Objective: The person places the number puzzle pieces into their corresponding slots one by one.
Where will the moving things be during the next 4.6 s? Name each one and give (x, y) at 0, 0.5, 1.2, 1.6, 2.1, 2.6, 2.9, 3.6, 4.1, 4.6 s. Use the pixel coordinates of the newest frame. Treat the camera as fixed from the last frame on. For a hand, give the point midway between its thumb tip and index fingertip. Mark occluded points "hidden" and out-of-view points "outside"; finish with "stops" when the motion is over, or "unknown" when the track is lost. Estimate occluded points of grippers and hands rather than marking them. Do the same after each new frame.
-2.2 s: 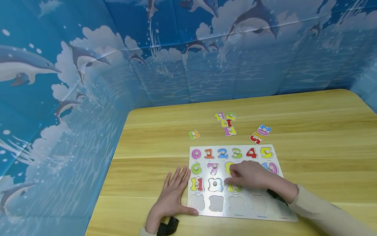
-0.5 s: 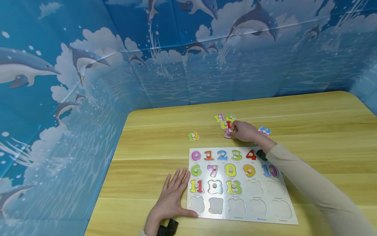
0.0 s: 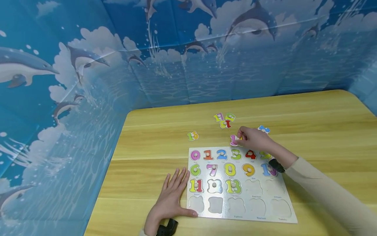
purple and yellow number 14 piece: (236, 140) (252, 173) (253, 186) stops
right hand: (244, 142) (260, 174) (259, 186) (259, 187) (258, 187) (261, 176) (269, 159) (257, 136) (241, 116) (252, 112)

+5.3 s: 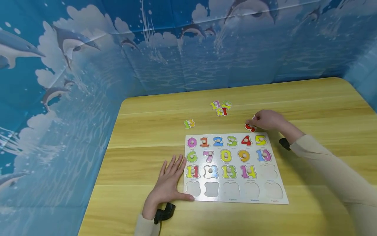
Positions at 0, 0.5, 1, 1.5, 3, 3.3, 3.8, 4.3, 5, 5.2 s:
orange and red number 15 piece: (251, 127) (250, 125) (262, 138) (271, 169) (268, 170) stops
right hand: (259, 124) (257, 126) (270, 141) (278, 168) (274, 169) (274, 171) (274, 172) (262, 140) (226, 106) (213, 112)

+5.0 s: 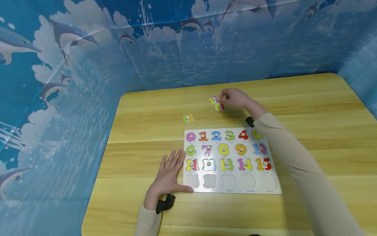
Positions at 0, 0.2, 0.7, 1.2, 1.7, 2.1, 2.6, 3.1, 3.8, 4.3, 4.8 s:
green and orange number 16 piece: (188, 119) (188, 119) (187, 119) (188, 143) (192, 181) stops
yellow and purple number 17 piece: (213, 100) (213, 100) (213, 100) (213, 100) (213, 100) (213, 100) (213, 100) (213, 100) (212, 101) (212, 101) (209, 127)
right hand: (225, 102) (211, 108) (194, 119) (197, 144) (201, 180) (199, 182) (198, 183) (200, 152) (218, 101) (220, 101) (216, 128)

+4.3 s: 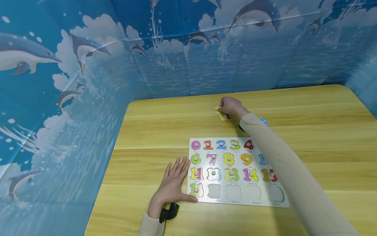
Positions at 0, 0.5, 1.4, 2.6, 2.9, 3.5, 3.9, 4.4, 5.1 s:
yellow and purple number 17 piece: (218, 109) (215, 135) (214, 192) stops
right hand: (226, 109) (221, 136) (222, 191) (221, 189) (224, 146) (233, 118) (231, 117) (232, 116) (232, 121)

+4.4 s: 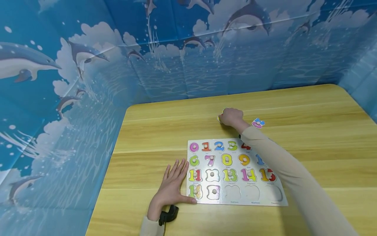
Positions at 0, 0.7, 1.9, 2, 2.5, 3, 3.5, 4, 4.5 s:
red and yellow number 18 piece: (220, 118) (221, 121) (229, 191) stops
yellow and green number 19 piece: (226, 111) (226, 111) (226, 111) (226, 111) (226, 111) (226, 111) (226, 111) (226, 114) (229, 132)
right hand: (229, 117) (229, 122) (237, 191) (236, 191) (237, 191) (230, 126) (231, 111) (232, 113) (235, 131)

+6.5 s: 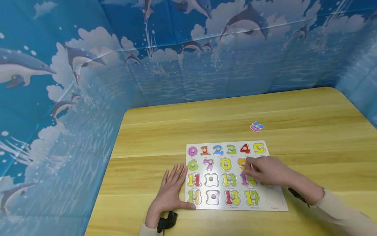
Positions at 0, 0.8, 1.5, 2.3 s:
blue and purple number 20 piece: (257, 127) (255, 128) (258, 135) (274, 201)
right hand: (253, 172) (263, 128) (267, 138) (283, 203)

